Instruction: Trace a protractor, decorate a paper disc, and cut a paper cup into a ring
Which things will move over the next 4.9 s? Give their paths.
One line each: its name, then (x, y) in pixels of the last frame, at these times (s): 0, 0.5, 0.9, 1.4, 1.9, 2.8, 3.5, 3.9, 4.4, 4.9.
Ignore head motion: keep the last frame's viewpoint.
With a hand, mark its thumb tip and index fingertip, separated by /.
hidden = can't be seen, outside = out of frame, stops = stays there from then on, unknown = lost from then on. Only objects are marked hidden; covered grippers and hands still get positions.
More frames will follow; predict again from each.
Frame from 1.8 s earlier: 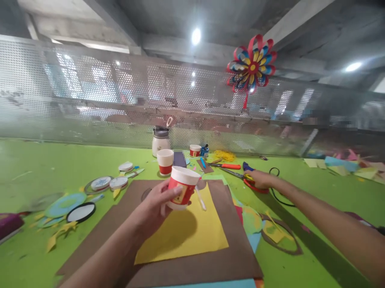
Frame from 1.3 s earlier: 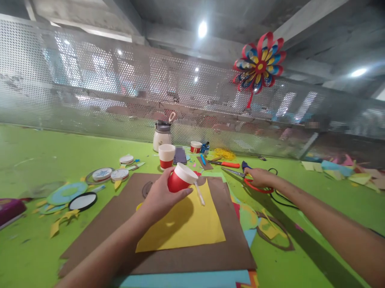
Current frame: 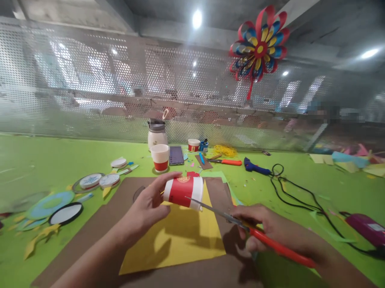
red and white paper cup: (184, 192) (182, 194) (182, 196) (187, 199) stops
large red-handled scissors: (250, 229) (254, 236) (248, 236) (248, 239) (248, 239) (247, 240) stops
left hand: (176, 207)/(180, 177) (177, 196)/(176, 174) (179, 197)/(179, 171) (180, 200)/(184, 175) (183, 199)/(189, 175) (180, 200)/(186, 175) (180, 202)/(186, 174) stops
right hand: (243, 254)/(229, 231) (251, 266)/(233, 240) (245, 255)/(234, 245) (246, 258)/(232, 250) (245, 265)/(237, 250) (235, 260)/(236, 249) (237, 262)/(232, 255) (236, 261)/(226, 249) (238, 261)/(231, 257) (237, 261)/(224, 250)

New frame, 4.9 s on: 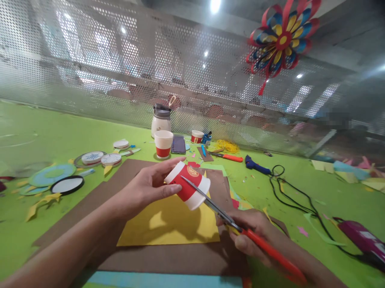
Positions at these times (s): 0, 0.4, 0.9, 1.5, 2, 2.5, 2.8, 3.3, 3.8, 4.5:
red and white paper cup: (188, 184) (188, 186) (188, 187) (182, 174) (184, 179) (184, 177) (185, 178) (189, 175) (191, 175) (194, 172)
large red-handled scissors: (241, 230) (243, 230) (243, 228) (255, 219) (251, 217) (241, 212) (242, 212) (234, 213) (236, 216) (240, 213)
left hand: (182, 186)/(189, 160) (182, 188)/(189, 162) (179, 180)/(185, 165) (170, 177)/(176, 157) (175, 190)/(181, 166) (177, 187)/(181, 166) (176, 189)/(181, 166) (184, 189)/(182, 166) (186, 192)/(183, 166) (183, 178)/(187, 165)
right hand: (233, 245)/(219, 234) (233, 245)/(222, 239) (238, 242)/(229, 242) (256, 231)/(230, 220) (241, 237)/(232, 212) (234, 226)/(232, 205) (233, 228)/(232, 207) (228, 231)/(224, 207) (228, 234)/(223, 204) (232, 224)/(224, 202)

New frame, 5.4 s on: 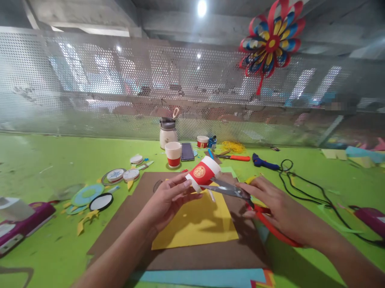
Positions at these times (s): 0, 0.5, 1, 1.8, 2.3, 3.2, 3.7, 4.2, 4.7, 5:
large red-handled scissors: (251, 202) (253, 203) (250, 206) (245, 209) (243, 213) (246, 217) stops
left hand: (194, 182)/(199, 174) (190, 177)/(195, 172) (193, 176)/(198, 174) (195, 177)/(192, 166) (195, 176)/(189, 164) (195, 176)/(189, 165) (197, 178)/(192, 168) stops
right hand: (245, 212)/(234, 189) (242, 212)/(226, 195) (241, 218)/(236, 215) (236, 222)/(234, 190) (237, 223)/(234, 198) (235, 225)/(231, 224) (233, 225)/(228, 202) (231, 222)/(228, 215) (229, 225)/(234, 230) (229, 227)/(234, 229)

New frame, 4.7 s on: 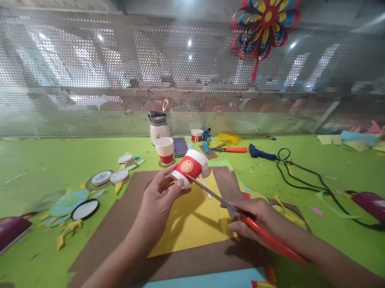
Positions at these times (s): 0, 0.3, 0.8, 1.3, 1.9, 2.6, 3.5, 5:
left hand: (185, 178)/(180, 166) (184, 176)/(180, 167) (185, 177)/(180, 167) (188, 180)/(182, 168) (188, 179)/(180, 166) (190, 181)/(180, 170) (187, 179)/(185, 171) (193, 181)/(185, 173)
right hand: (226, 227)/(231, 230) (226, 229)/(231, 229) (224, 227)/(224, 226) (225, 226)/(229, 228) (225, 225)/(227, 224) (223, 225)/(223, 220) (224, 223)/(228, 221) (224, 223)/(229, 222)

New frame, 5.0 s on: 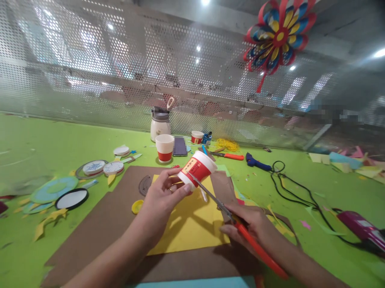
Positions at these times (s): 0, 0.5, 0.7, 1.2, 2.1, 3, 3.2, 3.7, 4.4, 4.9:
left hand: (194, 180)/(185, 172) (187, 178)/(186, 170) (189, 180)/(193, 178) (191, 181)/(190, 173) (193, 183)/(186, 170) (188, 178)/(182, 168) (190, 178)/(190, 172) (190, 179)/(183, 173) (193, 184)/(182, 174) (190, 179)/(182, 172)
right hand: (220, 227)/(224, 227) (220, 225)/(222, 222) (222, 225)/(225, 226) (221, 226)/(224, 227) (219, 226)/(219, 222) (220, 225)/(222, 224) (220, 224)/(223, 225) (218, 226)/(218, 222) (219, 227)/(219, 225) (218, 225)/(217, 218)

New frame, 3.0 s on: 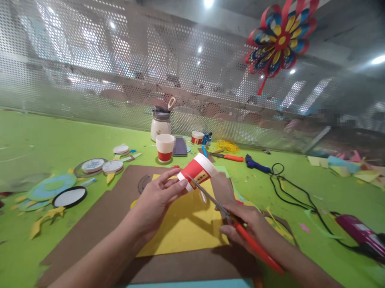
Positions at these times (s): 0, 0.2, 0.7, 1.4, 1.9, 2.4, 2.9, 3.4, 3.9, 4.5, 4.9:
left hand: (189, 178)/(183, 168) (191, 179)/(190, 172) (191, 179)/(184, 173) (194, 184)/(182, 175) (191, 179)/(182, 172) (192, 181)/(181, 173) (191, 181)/(180, 172) (189, 181)/(179, 174) (192, 183)/(181, 175) stops
right hand: (220, 226)/(222, 225) (219, 225)/(223, 227) (218, 228)/(218, 224) (219, 228)/(219, 227) (217, 226)/(217, 219) (219, 227)/(214, 214) (218, 227)/(215, 218) (216, 229)/(213, 217) (219, 228)/(223, 230) (219, 228)/(219, 228) (217, 228)/(218, 225)

